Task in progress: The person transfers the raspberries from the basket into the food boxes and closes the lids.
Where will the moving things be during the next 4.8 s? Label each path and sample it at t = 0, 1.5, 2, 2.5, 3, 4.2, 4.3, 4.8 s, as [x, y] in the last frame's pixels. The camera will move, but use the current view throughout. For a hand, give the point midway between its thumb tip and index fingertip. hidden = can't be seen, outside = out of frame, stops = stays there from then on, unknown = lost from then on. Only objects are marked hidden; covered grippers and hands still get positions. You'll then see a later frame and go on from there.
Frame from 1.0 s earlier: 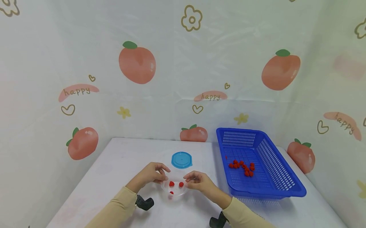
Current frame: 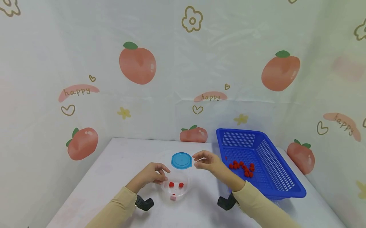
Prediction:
red raspberry: [252, 165] [252, 165] [252, 165] [252, 165] [253, 165] [252, 160] [252, 158] [248, 150]
right hand: [192, 162] [247, 147] [251, 156] [252, 161] [251, 165] [252, 161] [251, 158] [245, 147]

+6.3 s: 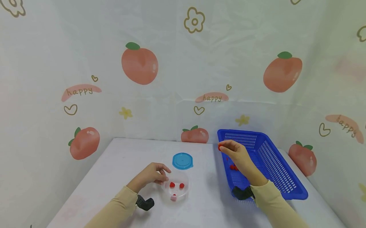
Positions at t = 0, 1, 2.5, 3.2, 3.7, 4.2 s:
red raspberry: [220, 147] [196, 168] [188, 181] [187, 181] [187, 181] [171, 190]
right hand: [218, 147] [194, 168] [185, 182] stops

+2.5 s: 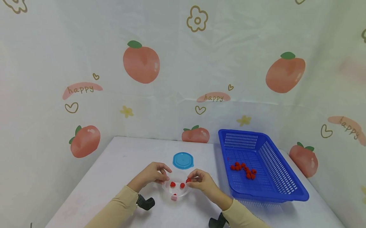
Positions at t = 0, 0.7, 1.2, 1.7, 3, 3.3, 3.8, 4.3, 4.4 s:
red raspberry: [189, 181] [188, 181] [188, 181] [172, 190] stops
right hand: [186, 182] [185, 183] [185, 183] [186, 183] [232, 137] [241, 136] [251, 147] [251, 160] [252, 161]

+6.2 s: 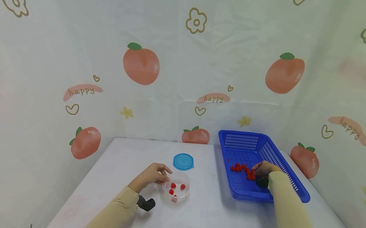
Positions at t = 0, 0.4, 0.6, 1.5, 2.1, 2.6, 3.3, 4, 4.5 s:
red raspberry: [253, 172] [252, 165] [248, 160] [240, 147] [234, 147] [220, 155] [199, 174] [190, 183] [189, 183]
right hand: [255, 174] [253, 167] [248, 162] [238, 148] [231, 149] [217, 157] [195, 177] [186, 185] [185, 186]

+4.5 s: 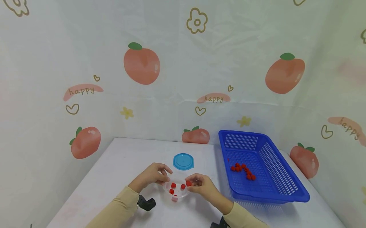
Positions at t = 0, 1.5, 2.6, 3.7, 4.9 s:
red raspberry: [189, 183] [184, 193] stops
right hand: [185, 186] [188, 181] [238, 136] [252, 166] [253, 177]

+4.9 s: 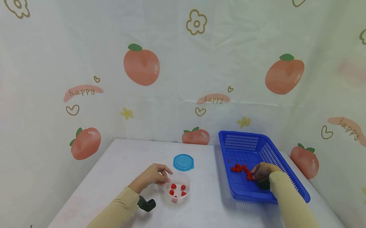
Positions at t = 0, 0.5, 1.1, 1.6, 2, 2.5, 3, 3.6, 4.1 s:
red raspberry: [253, 177] [254, 175] [252, 163] [242, 153] [228, 150] [206, 159] [192, 175] [188, 181] [187, 182]
right hand: [253, 178] [255, 177] [251, 165] [239, 154] [226, 151] [204, 161] [189, 176] [186, 183] [185, 184]

